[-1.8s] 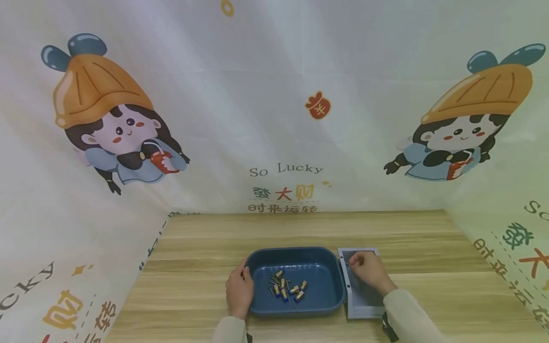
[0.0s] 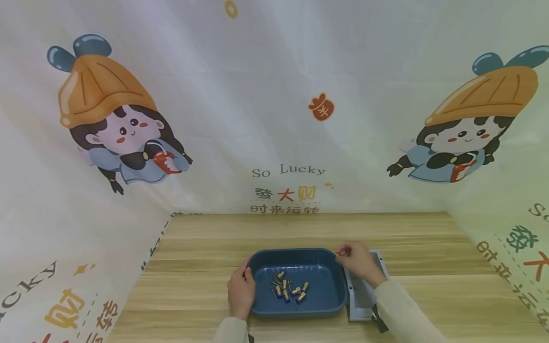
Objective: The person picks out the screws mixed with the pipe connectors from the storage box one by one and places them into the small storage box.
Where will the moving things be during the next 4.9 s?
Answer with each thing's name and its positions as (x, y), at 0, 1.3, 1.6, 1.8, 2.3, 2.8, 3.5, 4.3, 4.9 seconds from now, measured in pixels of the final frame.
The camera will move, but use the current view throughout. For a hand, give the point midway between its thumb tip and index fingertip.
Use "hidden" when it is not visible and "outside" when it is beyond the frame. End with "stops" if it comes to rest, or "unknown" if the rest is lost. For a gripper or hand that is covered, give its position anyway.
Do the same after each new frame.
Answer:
thin dark metal screw: hidden hidden hidden hidden hidden (290, 281) (292, 275) (297, 267) (308, 261)
right hand: (326, 251) (288, 267) (284, 271) (284, 272) (284, 274) (285, 275) (287, 270) (293, 263) (304, 258)

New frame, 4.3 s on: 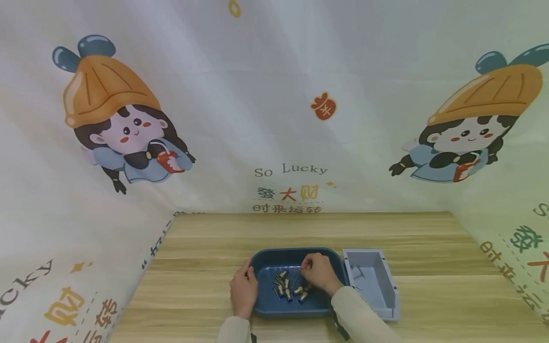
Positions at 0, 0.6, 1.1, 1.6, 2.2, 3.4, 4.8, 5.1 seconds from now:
thin dark metal screw: (299, 267) (310, 260) (328, 254) (349, 254) (353, 258) (355, 270) hidden hidden
right hand: (295, 263) (306, 257) (324, 251) (344, 252) (349, 255) (348, 264) (323, 249) (315, 252)

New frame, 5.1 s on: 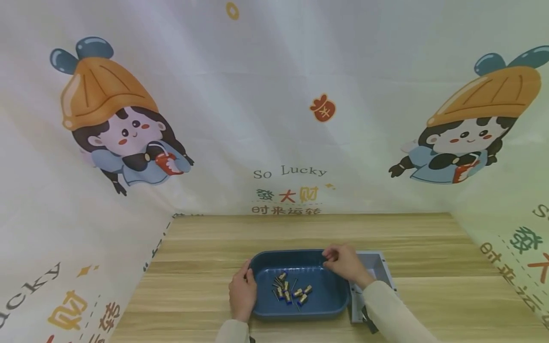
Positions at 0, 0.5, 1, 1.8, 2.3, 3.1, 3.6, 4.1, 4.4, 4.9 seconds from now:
right hand: (315, 254) (302, 259) (290, 264) (288, 271) (288, 273) (289, 277) (289, 278) (290, 276) (294, 275) (298, 272)

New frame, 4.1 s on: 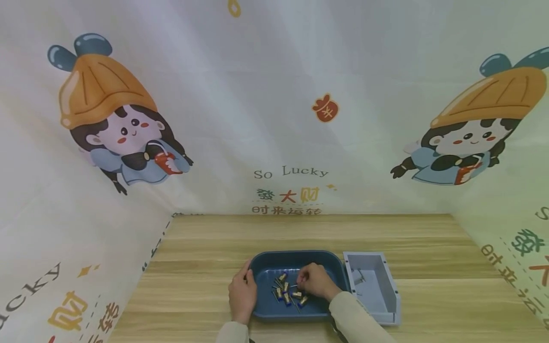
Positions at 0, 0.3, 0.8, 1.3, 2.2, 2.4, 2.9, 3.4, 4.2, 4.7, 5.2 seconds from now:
thin dark metal screw: (293, 285) (296, 283) (300, 281) (305, 274) (316, 258) (321, 257) (335, 255) (349, 255) (353, 262) (354, 266) (354, 271)
right hand: (291, 277) (294, 276) (298, 273) (303, 267) (312, 254) (317, 252) (330, 250) (341, 251) (348, 257) (346, 261) (346, 265)

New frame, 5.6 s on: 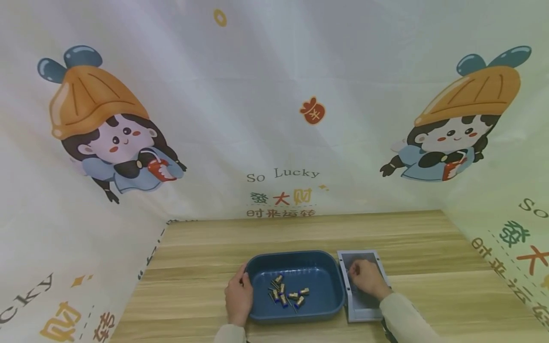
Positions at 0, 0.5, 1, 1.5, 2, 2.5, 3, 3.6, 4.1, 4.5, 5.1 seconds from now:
right hand: (341, 267) (339, 260) (333, 252) (319, 255) (303, 264) (289, 274) (284, 282) (281, 285) (278, 291) (281, 292) (286, 289)

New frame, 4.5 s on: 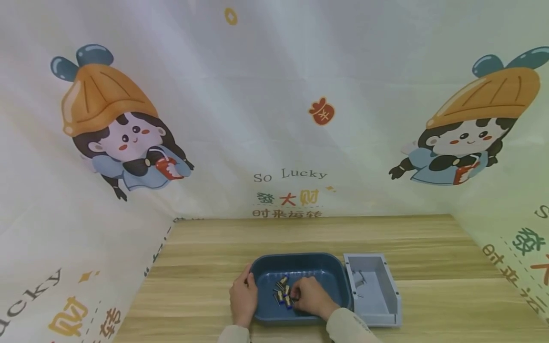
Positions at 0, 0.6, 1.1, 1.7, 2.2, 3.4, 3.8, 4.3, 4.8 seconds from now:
thin dark metal screw: (292, 299) (293, 297) (297, 290) (302, 283) (313, 276) (343, 266) (356, 263) (357, 271) (357, 277)
right hand: (286, 293) (291, 290) (294, 282) (299, 275) (307, 269) (336, 256) (349, 255) (349, 261) (346, 268)

